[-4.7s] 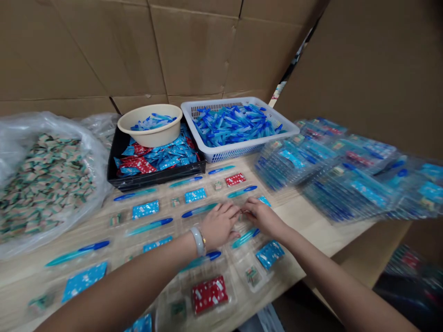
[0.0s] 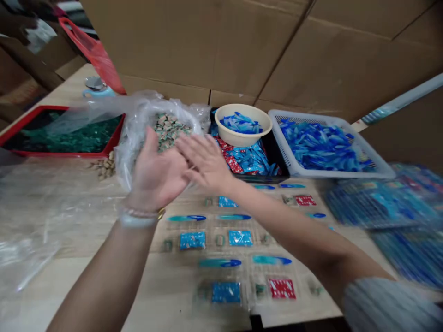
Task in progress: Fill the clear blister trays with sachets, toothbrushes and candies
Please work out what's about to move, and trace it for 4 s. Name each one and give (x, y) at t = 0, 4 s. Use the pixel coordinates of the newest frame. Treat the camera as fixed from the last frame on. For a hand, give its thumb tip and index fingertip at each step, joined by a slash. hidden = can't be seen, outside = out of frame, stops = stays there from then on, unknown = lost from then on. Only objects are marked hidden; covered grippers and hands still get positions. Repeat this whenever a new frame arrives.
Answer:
left hand: (162, 131)/(192, 129) (209, 255)/(187, 227)
right hand: (181, 171)/(176, 145) (256, 273)/(259, 247)

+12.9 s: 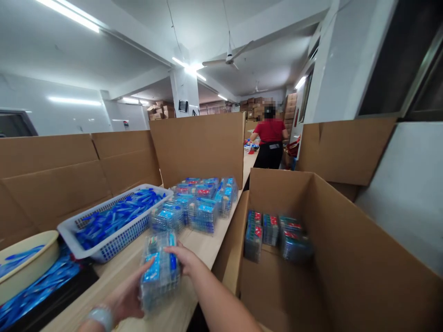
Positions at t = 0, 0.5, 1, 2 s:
stack of filled blister trays: (160, 270) (188, 241) (192, 230) (186, 228)
right hand: (165, 250)/(168, 241) (197, 226)/(203, 221) (200, 218)/(212, 215) (204, 224)/(216, 223)

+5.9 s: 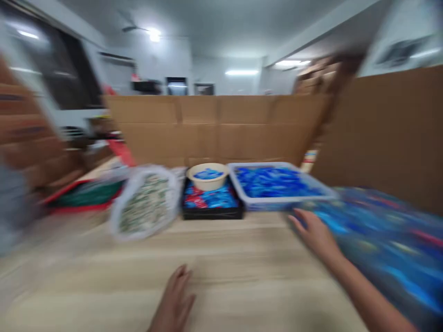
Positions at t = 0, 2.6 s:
right hand: (290, 219)/(292, 214) (171, 298)/(176, 302)

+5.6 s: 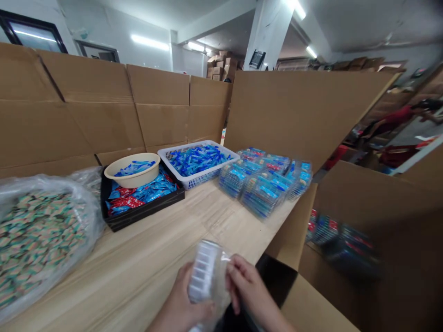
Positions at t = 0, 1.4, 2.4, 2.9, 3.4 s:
stack of empty clear trays: (206, 279) (77, 330) (123, 330) (156, 321) hidden
empty clear blister tray: hidden hidden (157, 317) (190, 272) hidden
left hand: (201, 299)/(194, 266) (98, 315)/(105, 296) (130, 326)/(133, 294) outside/(164, 308) unknown
right hand: (236, 263)/(238, 277) (183, 242)/(189, 242) (174, 283)/(181, 291) (172, 306)/(181, 300) (202, 330)/outside

